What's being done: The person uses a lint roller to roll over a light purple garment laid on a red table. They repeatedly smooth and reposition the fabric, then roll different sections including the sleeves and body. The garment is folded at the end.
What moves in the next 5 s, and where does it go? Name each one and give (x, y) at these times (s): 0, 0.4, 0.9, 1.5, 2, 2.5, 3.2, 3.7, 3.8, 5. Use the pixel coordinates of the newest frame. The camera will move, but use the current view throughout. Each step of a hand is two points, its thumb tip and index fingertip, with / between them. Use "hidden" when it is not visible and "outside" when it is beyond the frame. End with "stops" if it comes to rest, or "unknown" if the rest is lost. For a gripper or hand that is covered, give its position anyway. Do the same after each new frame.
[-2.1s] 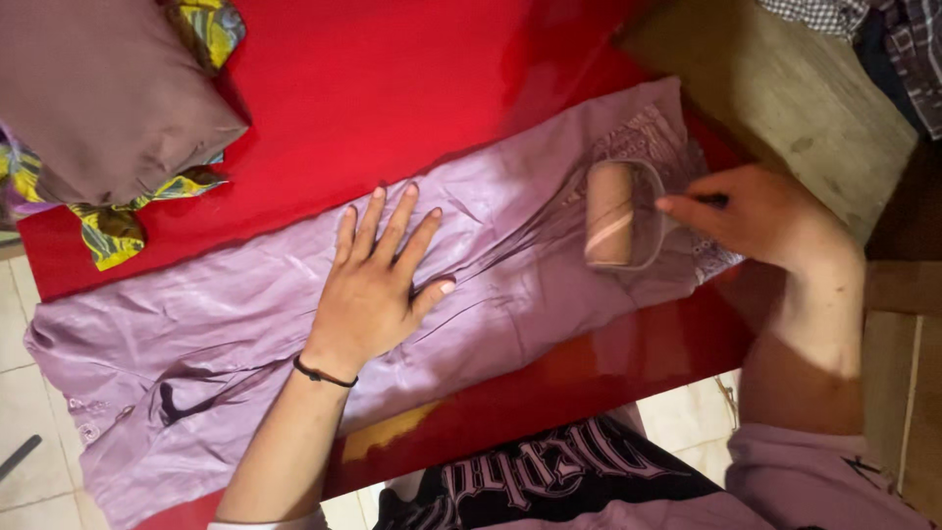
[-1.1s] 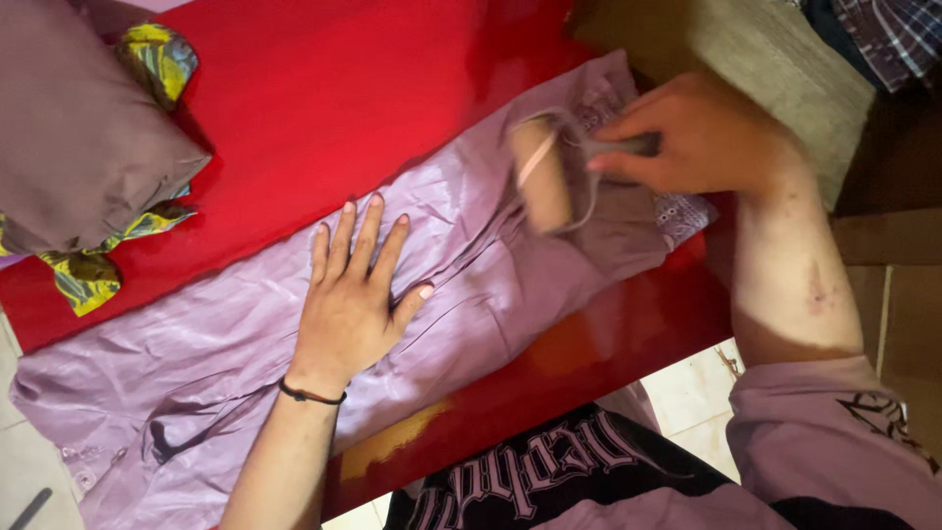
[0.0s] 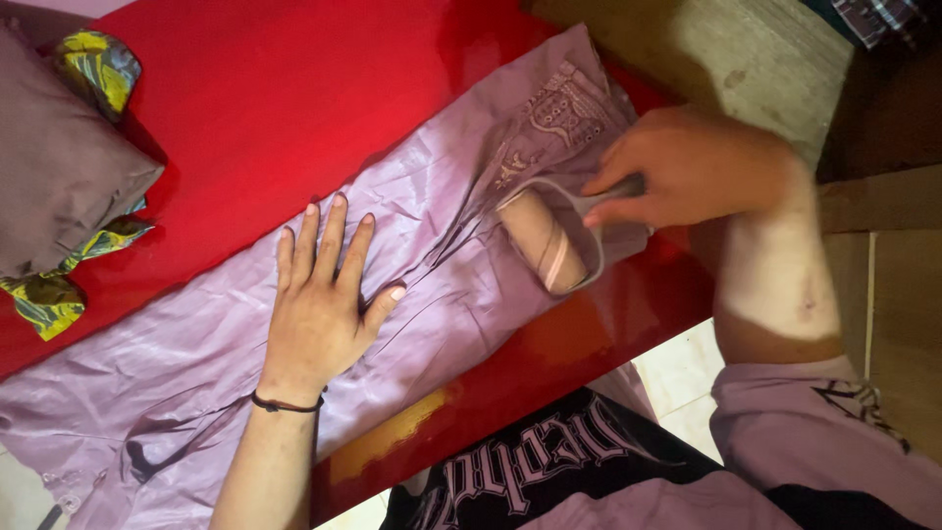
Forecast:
lint roller with gray handle: (553, 234) (558, 79) outside outside (452, 12) stops
light purple lace-trimmed garment: (336, 302) (336, 302) (336, 302) (336, 302) (431, 253) (464, 255) (316, 346) (319, 363) (319, 350) (364, 305)
left hand: (403, 288)/(367, 217) (403, 282)/(367, 213) (392, 1)/outside (470, 35)/(468, 4) (564, 78)/outside (600, 57)/outside (327, 208)/(353, 204) (403, 222)/(399, 162) (415, 238)/(408, 163) (431, 106)/(439, 65)
right hand: (617, 215)/(613, 193) (620, 108)/(626, 75) outside (514, 46)/outside (615, 159)/(658, 99) (667, 138)/(677, 96) (445, 348)/(409, 329) (420, 377)/(410, 327) (431, 358)/(425, 287) (521, 281)/(503, 246)

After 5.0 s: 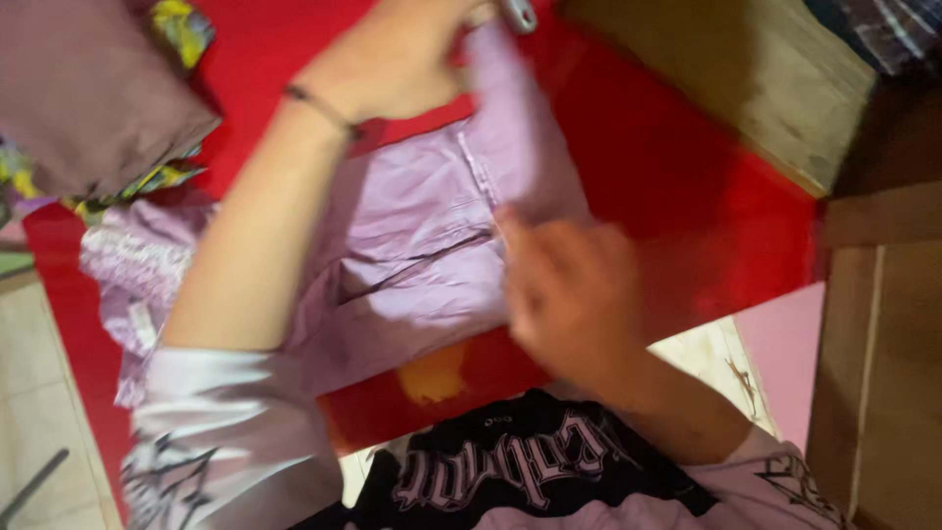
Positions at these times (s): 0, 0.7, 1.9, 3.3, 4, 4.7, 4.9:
lint roller with gray handle: (520, 13) (520, 13) (520, 13) (351, 212) (335, 223) (391, 205) (487, 178)
light purple lace-trimmed garment: (368, 250) (261, 317) (137, 349) stops
left hand: (477, 81)/(492, 42) (315, 200)/(323, 149) (362, 266)/(327, 190) (313, 315)/(247, 250) (309, 332)/(257, 264) (324, 342)/(258, 263) (326, 343)/(262, 263)
right hand: (530, 267)/(517, 225) (398, 356)/(386, 284) (415, 315)/(416, 241) (342, 226)/(308, 189) (340, 237)/(307, 204) (397, 228)/(362, 194) (492, 204)/(459, 167)

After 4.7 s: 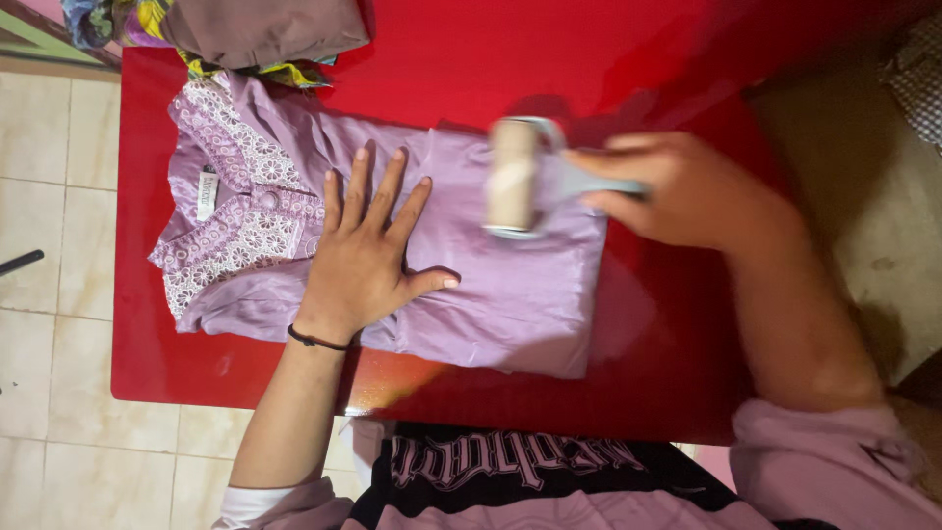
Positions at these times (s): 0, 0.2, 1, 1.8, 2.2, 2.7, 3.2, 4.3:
lint roller with gray handle: (528, 177) (622, 188) (493, 241) (589, 260) (586, 286) (563, 304) (548, 321) (559, 330)
left hand: (459, 283)/(421, 183) (459, 285)/(424, 185) (468, 310)/(428, 179) (442, 355)/(460, 196) (438, 355)/(462, 198) (444, 358)/(463, 196) (441, 356)/(462, 200) (438, 356)/(456, 195)
right hand: (590, 208)/(570, 163) (683, 221)/(665, 176) (563, 265)/(541, 221) (640, 297)/(620, 242) (644, 325)/(619, 272) (620, 342)/(593, 290) (618, 355)/(587, 310) (616, 366)/(592, 320)

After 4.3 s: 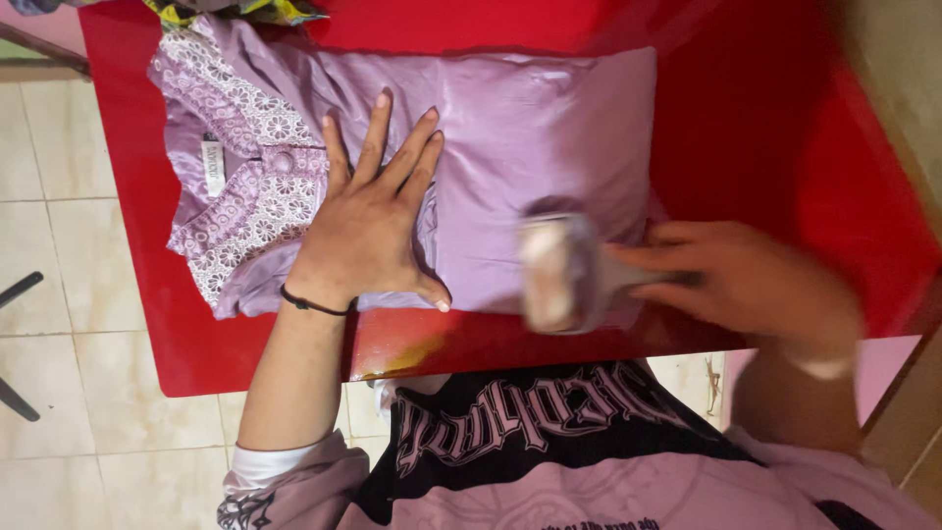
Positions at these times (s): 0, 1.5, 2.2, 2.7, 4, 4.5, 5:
lint roller with gray handle: (565, 272) (514, 220) (614, 177) (557, 132) (628, 114) (620, 97) (668, 109)
right hand: (630, 302)/(600, 257) (594, 252)/(570, 197) (682, 215)/(660, 153) (642, 158)/(614, 103) (698, 135)/(674, 91) (690, 126)/(666, 69) (747, 133)/(715, 86)

